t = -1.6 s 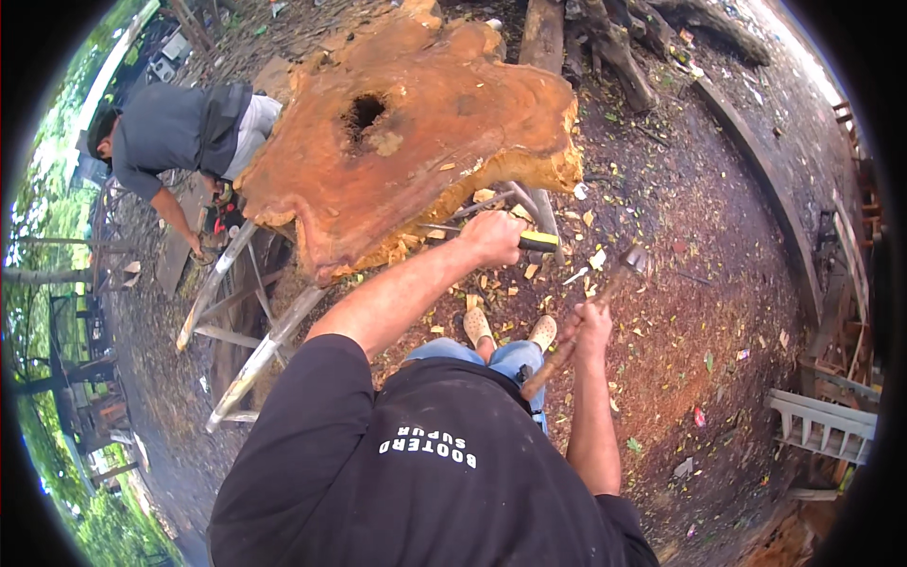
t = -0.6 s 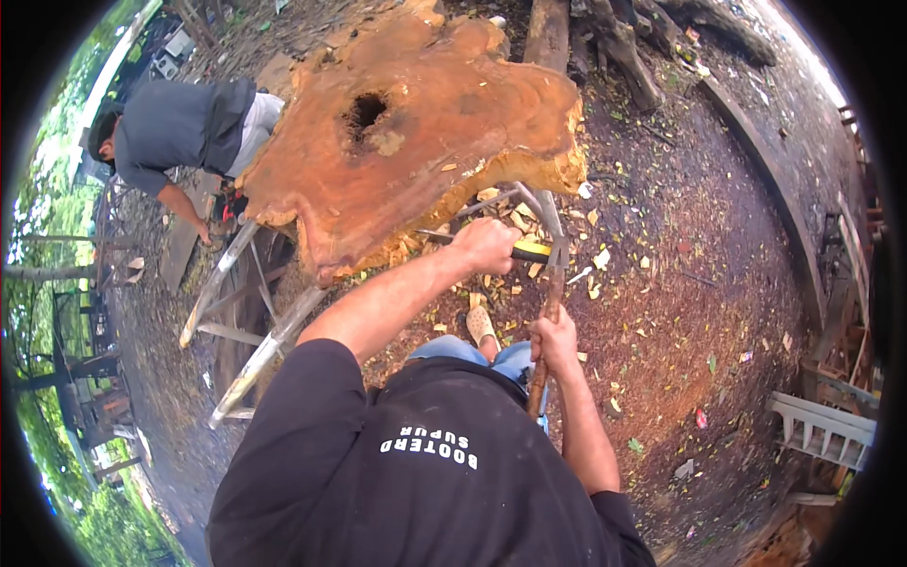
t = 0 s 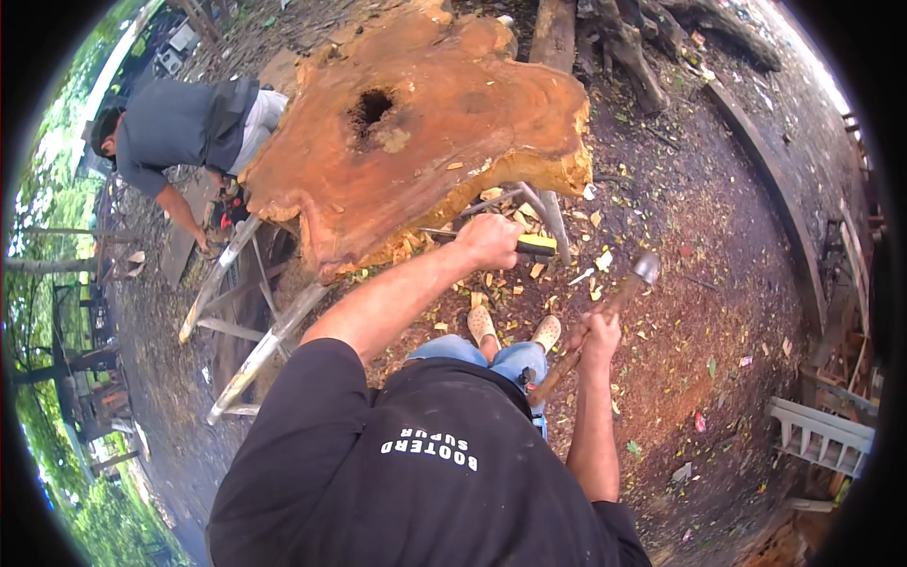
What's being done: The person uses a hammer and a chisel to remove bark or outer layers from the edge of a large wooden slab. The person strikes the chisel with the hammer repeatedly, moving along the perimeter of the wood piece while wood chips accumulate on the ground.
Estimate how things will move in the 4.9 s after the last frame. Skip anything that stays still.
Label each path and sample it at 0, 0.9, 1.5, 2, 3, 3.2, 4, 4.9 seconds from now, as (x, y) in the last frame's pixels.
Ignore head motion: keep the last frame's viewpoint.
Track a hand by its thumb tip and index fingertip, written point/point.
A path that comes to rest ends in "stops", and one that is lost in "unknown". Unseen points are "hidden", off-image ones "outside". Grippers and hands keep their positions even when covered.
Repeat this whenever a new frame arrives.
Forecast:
chisel with yellow and black handle: (517, 242) (515, 236) (509, 236) (505, 232) (504, 224) (497, 219) (487, 211) (519, 261)
wooden-handled hammer: (601, 322) (602, 317) (558, 310) (577, 302) (556, 292) (582, 287) (585, 289) (592, 346)
left hand: (508, 247)/(509, 237) (507, 237)/(506, 230) (501, 238)/(499, 230) (497, 237)/(495, 229) (493, 232)/(496, 224) (490, 228)/(491, 219) (484, 221)/(485, 211) (517, 267)/(516, 254)
right hand: (580, 311)/(586, 305) (586, 303)/(589, 299) (547, 306)/(551, 297) (564, 295)/(568, 287) (548, 287)/(550, 280) (572, 275)/(577, 269) (570, 294)/(574, 288) (582, 338)/(585, 333)

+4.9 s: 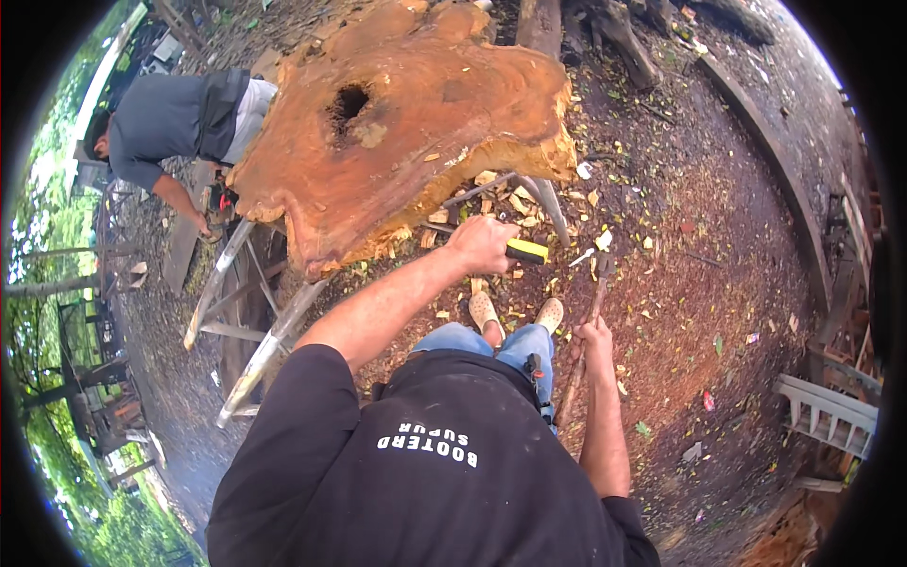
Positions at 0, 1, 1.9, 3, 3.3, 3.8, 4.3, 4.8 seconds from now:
chisel with yellow and black handle: (509, 247) (499, 250) (497, 240) (493, 232) (486, 227) (487, 221) (480, 215) (471, 204)
wooden-handled hammer: (590, 330) (560, 327) (527, 317) (572, 310) (566, 300) (572, 296) (527, 293) (541, 283)
left hand: (507, 253)/(505, 239) (490, 252)/(491, 243) (495, 243)/(490, 236) (491, 238)/(486, 230) (486, 232)/(478, 226) (484, 228)/(480, 220) (482, 219)/(477, 212) (476, 208)/(470, 203)
right hand: (579, 322)/(582, 317) (541, 314)/(544, 307) (523, 313)/(527, 306) (553, 300)/(559, 292) (558, 292)/(562, 287) (548, 284)/(555, 276) (527, 287)/(531, 279) (529, 282)/(532, 271)

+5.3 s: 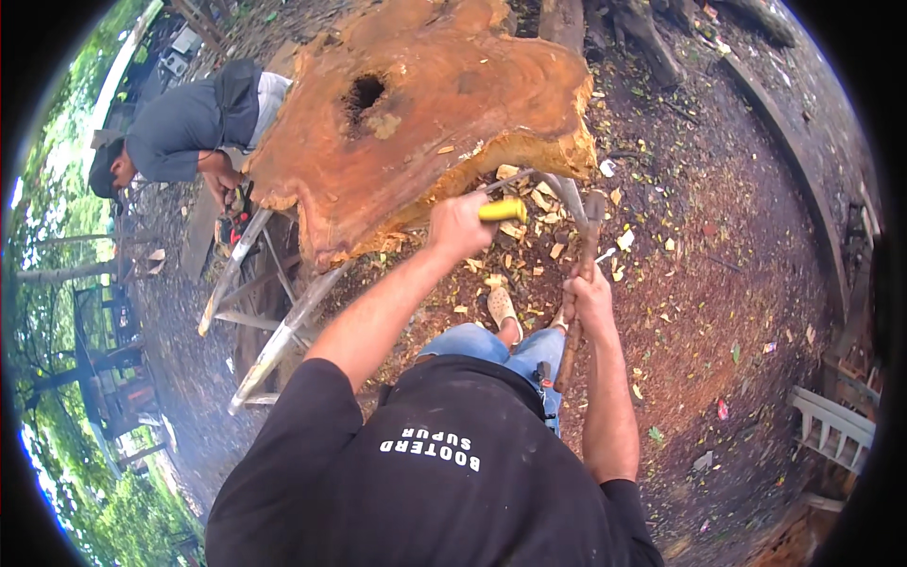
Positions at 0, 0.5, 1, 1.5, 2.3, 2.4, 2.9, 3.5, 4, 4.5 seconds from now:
chisel with yellow and black handle: (483, 213) (517, 275) (519, 250) (518, 241) (514, 239) (506, 239) (498, 243) (498, 234) (496, 221) (497, 217)
wooden-handled hammer: (582, 286) (591, 326) (586, 331) (548, 330) (539, 319) (541, 317) (553, 325) (531, 311) (550, 297) (551, 285)
left hand: (494, 220)/(486, 217) (509, 276)/(512, 267) (507, 251)/(511, 243) (510, 243)/(509, 235) (504, 241)/(504, 233) (499, 242)/(499, 234) (494, 246)/(492, 238) (492, 238)/(490, 230) (492, 229)/(488, 221) (489, 224)/(487, 216)
right hand: (567, 280)/(571, 270) (581, 319)/(583, 313) (574, 322)/(579, 317) (533, 321)/(537, 316) (533, 313)/(536, 305) (533, 311)/(536, 304) (539, 315)/(543, 311) (526, 301)/(531, 293) (542, 282)/(545, 277) (538, 270)/(543, 264)

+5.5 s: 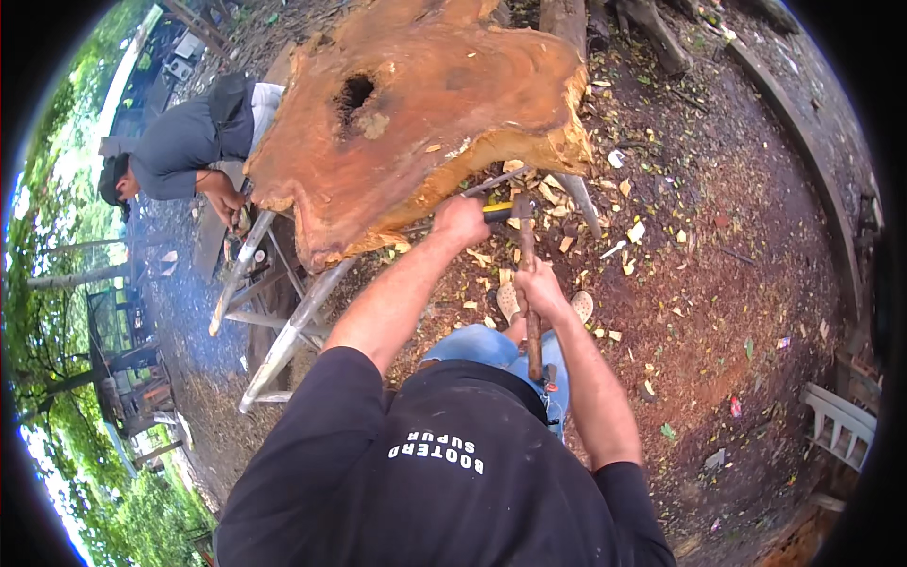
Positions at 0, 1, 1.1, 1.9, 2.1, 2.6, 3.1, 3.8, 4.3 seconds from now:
chisel with yellow and black handle: (485, 214) (471, 235) (474, 236) (492, 242) (489, 225) (489, 212) (482, 217) (468, 220) (495, 242)
wooden-handled hammer: (531, 281) (536, 288) (545, 288) (580, 318) (578, 316) (573, 309) (573, 300) (520, 289) (567, 292)
left hand: (479, 221)/(475, 211) (463, 238)/(463, 230) (465, 241)/(464, 232) (479, 245)/(481, 234) (478, 230)/(477, 220) (481, 216)/(477, 210) (474, 220)/(471, 214) (455, 229)/(456, 221) (483, 246)/(483, 236)
right hand: (516, 273)/(519, 268) (521, 283)/(524, 278) (529, 282)/(534, 276) (569, 311)/(572, 307) (566, 310)/(570, 304) (558, 301)/(564, 293) (568, 282)/(574, 276) (518, 290)/(521, 281) (554, 292)/(557, 283)

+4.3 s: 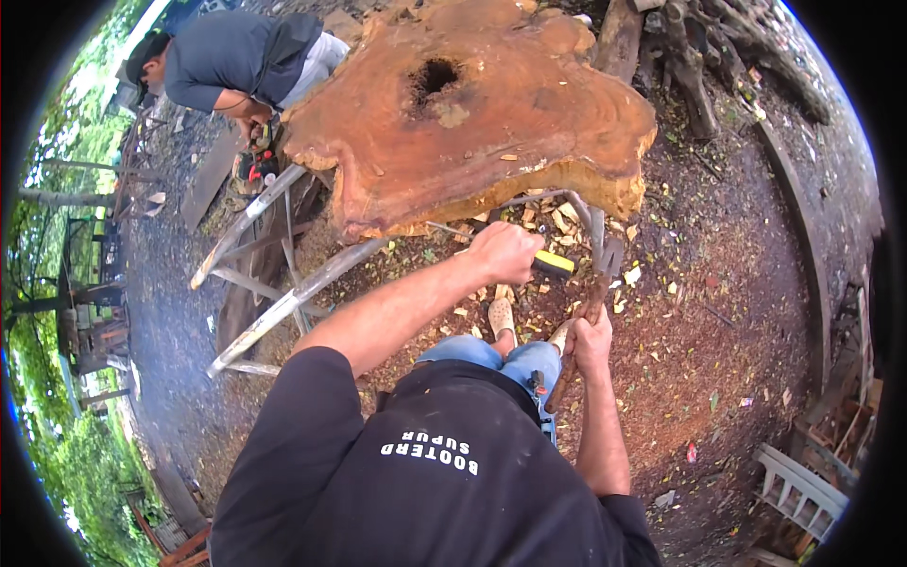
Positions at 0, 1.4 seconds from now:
chisel with yellow and black handle: (534, 258) (525, 218)
wooden-handled hammer: (588, 318) (558, 302)
left hand: (522, 259)/(524, 249) (516, 221)/(516, 214)
right hand: (577, 316)/(581, 308) (550, 300)/(555, 290)

